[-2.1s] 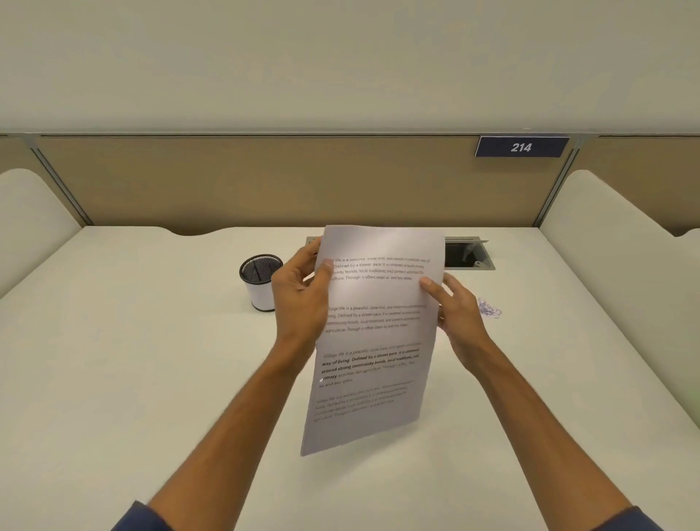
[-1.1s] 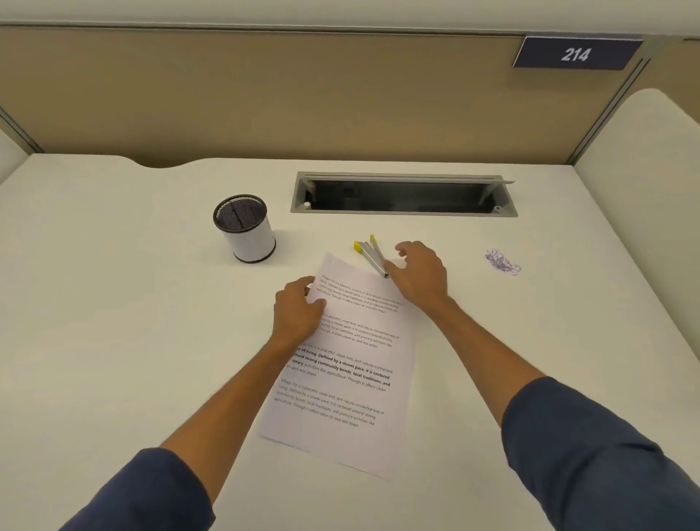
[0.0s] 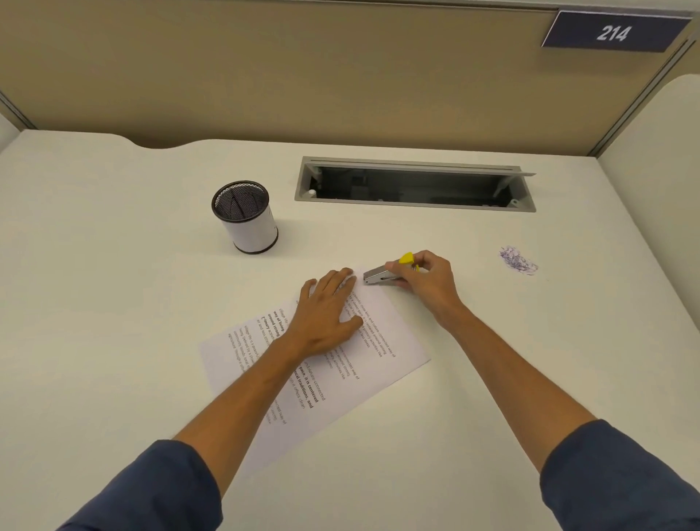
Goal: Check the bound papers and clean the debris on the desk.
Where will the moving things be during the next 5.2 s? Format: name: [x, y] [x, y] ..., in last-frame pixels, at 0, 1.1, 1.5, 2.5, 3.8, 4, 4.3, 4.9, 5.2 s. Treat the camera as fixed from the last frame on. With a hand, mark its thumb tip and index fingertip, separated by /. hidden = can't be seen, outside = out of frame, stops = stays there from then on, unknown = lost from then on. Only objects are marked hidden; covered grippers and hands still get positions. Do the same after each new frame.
small silver and yellow stapler: [389, 270] [382, 274] [378, 273] [370, 272] [372, 269] [378, 273] [376, 279] [391, 257] [391, 251]
left hand: [362, 313]/[353, 273] [371, 305]/[353, 264] [369, 305]/[351, 263] [368, 307]/[353, 258] [368, 308]/[352, 258] [368, 308]/[352, 258] [368, 307]/[353, 259] [359, 269]/[354, 264] [352, 261]/[349, 268]
right hand: [388, 266]/[402, 270] [381, 276]/[384, 270] [379, 277]/[382, 270] [378, 284]/[384, 276] [371, 265]/[380, 284] [373, 264]/[377, 279] [374, 268]/[379, 282] [389, 256]/[394, 251] [389, 251]/[393, 242]

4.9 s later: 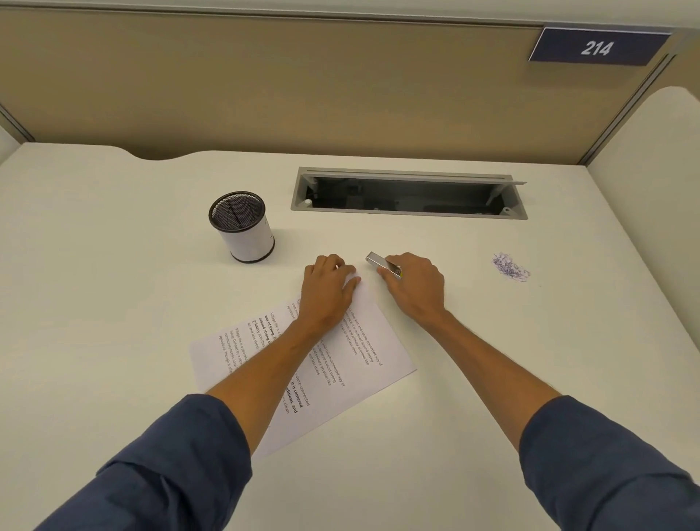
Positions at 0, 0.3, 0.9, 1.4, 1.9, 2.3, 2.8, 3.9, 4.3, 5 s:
stapled printed papers: [304, 365] [304, 365] [304, 365] [304, 365] [308, 353] [312, 353] [316, 352] [328, 363] stops
small silver and yellow stapler: [384, 265] [385, 259] [377, 242] [372, 237] [382, 244] stops
left hand: [354, 276]/[350, 272] [347, 269]/[345, 276] [345, 269]/[346, 268] [344, 260]/[343, 269] [346, 260]/[347, 265] [350, 257]/[346, 266] [350, 263]/[348, 265] [346, 258]/[343, 259] [348, 257]/[346, 261] [351, 258]/[353, 260]
right hand: [384, 264]/[389, 258] [383, 259]/[388, 250] [374, 246]/[383, 234] [365, 254]/[368, 242] [353, 261]/[350, 263] [356, 258]/[352, 262] [358, 260]/[355, 267] [354, 253]/[353, 261] [356, 249]/[352, 255] [355, 252]/[353, 252]

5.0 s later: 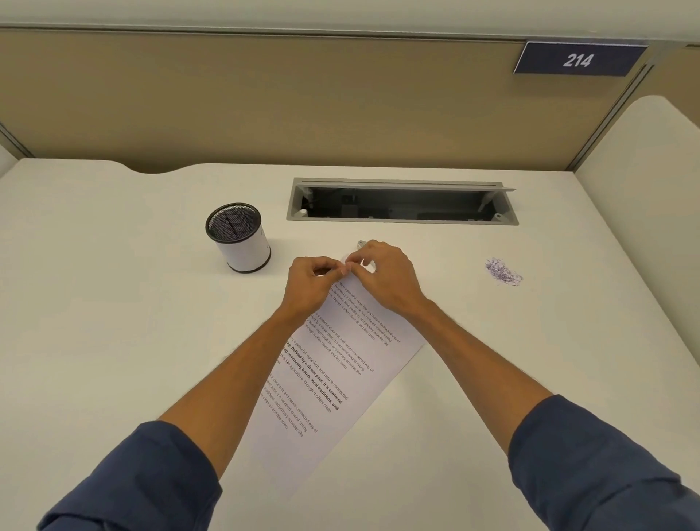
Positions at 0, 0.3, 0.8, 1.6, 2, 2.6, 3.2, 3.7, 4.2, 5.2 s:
stapled printed papers: [320, 370] [323, 370] [321, 370] [318, 369] [318, 367] [329, 363] [353, 344] [362, 339] [373, 321] [366, 367]
left hand: [347, 266]/[348, 268] [346, 270]/[347, 270] [346, 273]/[344, 273] [327, 282]/[322, 259] [325, 282]/[325, 267] [317, 275]/[314, 263] [315, 281]/[317, 281] [328, 303]/[336, 301] [335, 310]/[342, 297] [314, 312]/[324, 311]
right hand: [350, 260]/[348, 260] [349, 266]/[348, 266] [358, 264]/[359, 266] [497, 265]/[499, 268] [505, 268]/[504, 268] [426, 283]/[432, 278] [394, 317]/[391, 306] [399, 310]/[397, 306] [410, 309]/[408, 300] [407, 346]/[404, 339]

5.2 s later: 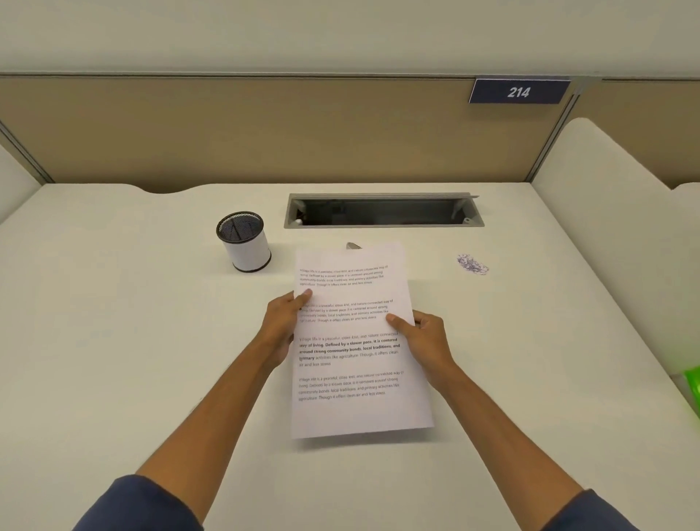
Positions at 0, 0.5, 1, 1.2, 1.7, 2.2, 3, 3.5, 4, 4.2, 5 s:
stapled printed papers: [355, 339] [350, 346] [348, 344] [343, 342] [345, 347] [344, 343] [343, 350] [344, 346] stops
small silver and yellow stapler: [353, 246] [353, 246] [364, 251] [362, 250] [364, 246] [369, 233] [349, 238] [342, 244] [339, 244] stops
left hand: [311, 293]/[319, 293] [313, 297]/[321, 297] [313, 287]/[321, 289] [312, 285]/[321, 289] [311, 288]/[319, 291] [310, 283]/[317, 278] [316, 278]/[325, 274] [322, 274]/[332, 272] stops
right hand: [389, 318]/[387, 314] [398, 295]/[409, 298] [367, 259]/[382, 250] [365, 263]/[380, 260] [367, 258]/[379, 254] [370, 227]/[375, 225] [337, 246]/[338, 236] [329, 257]/[328, 245] [326, 257]/[322, 255] stops

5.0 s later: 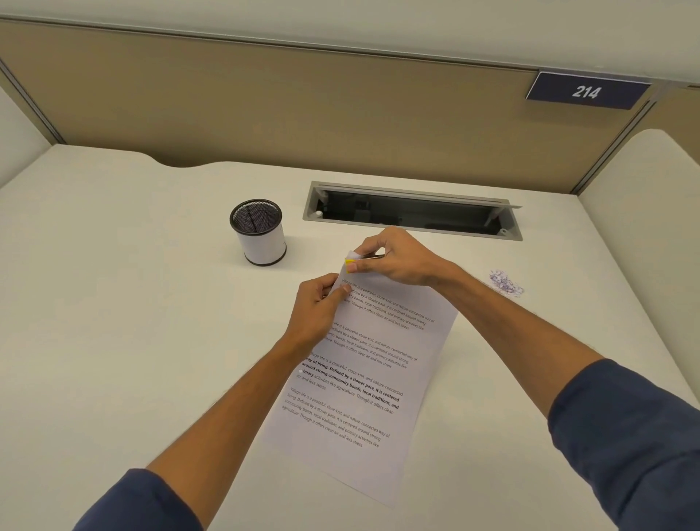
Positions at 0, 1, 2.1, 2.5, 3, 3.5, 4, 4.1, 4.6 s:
stapled printed papers: [364, 369] [359, 369] [356, 363] [372, 357] [404, 369] [407, 351] [414, 350] [414, 350] [383, 311]
small silver and yellow stapler: [365, 257] [386, 251] [383, 257] stops
left hand: [348, 284]/[357, 284] [334, 290]/[345, 284] [331, 287]/[340, 285] [340, 279]/[352, 273] [423, 329]/[403, 269] [487, 371]/[452, 284] [463, 446]/[424, 350] [459, 452]/[411, 347] [356, 359]/[342, 298]
right hand: [347, 263]/[346, 260] [370, 231]/[393, 245] [383, 223]/[392, 234] [349, 277]/[364, 264] [416, 285]/[414, 264] [507, 299]/[487, 274] [529, 293]/[509, 274] [520, 293]/[497, 273] [420, 278]/[411, 253]

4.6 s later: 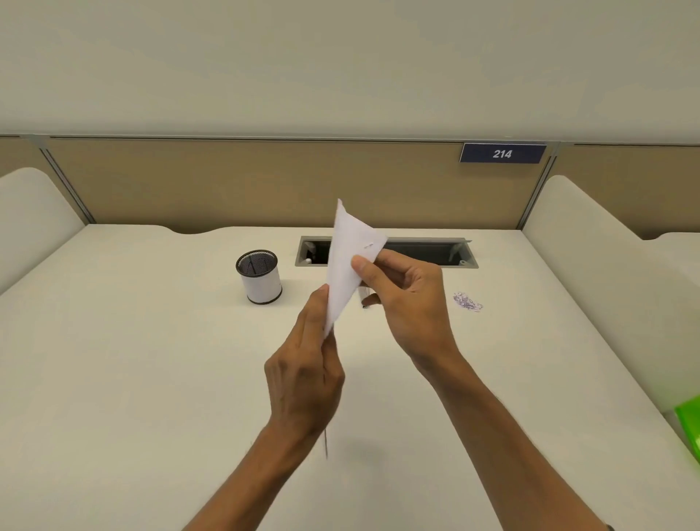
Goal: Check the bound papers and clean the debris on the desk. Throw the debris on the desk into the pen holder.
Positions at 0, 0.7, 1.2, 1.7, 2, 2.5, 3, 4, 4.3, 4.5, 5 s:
stapled printed papers: [343, 290] [329, 335] [241, 349] [167, 370] [162, 364] [162, 349] stops
left hand: [329, 324]/[318, 288] [279, 300]/[289, 289] [194, 346]/[192, 333] [119, 358]/[113, 341] [151, 357]/[136, 340] [154, 348]/[143, 331] [162, 335]/[158, 325] [389, 352]/[388, 352] [394, 359]/[390, 354] [392, 357]/[387, 348] [371, 355]/[349, 329]
right hand: [357, 260]/[352, 247] [387, 313]/[378, 311] [294, 328]/[293, 326] [206, 350]/[208, 347] [186, 360]/[207, 339] [190, 352]/[207, 328] [210, 342]/[224, 325] [471, 322]/[469, 317] [479, 318]/[479, 307] [471, 307]/[473, 293] [463, 299]/[461, 289]

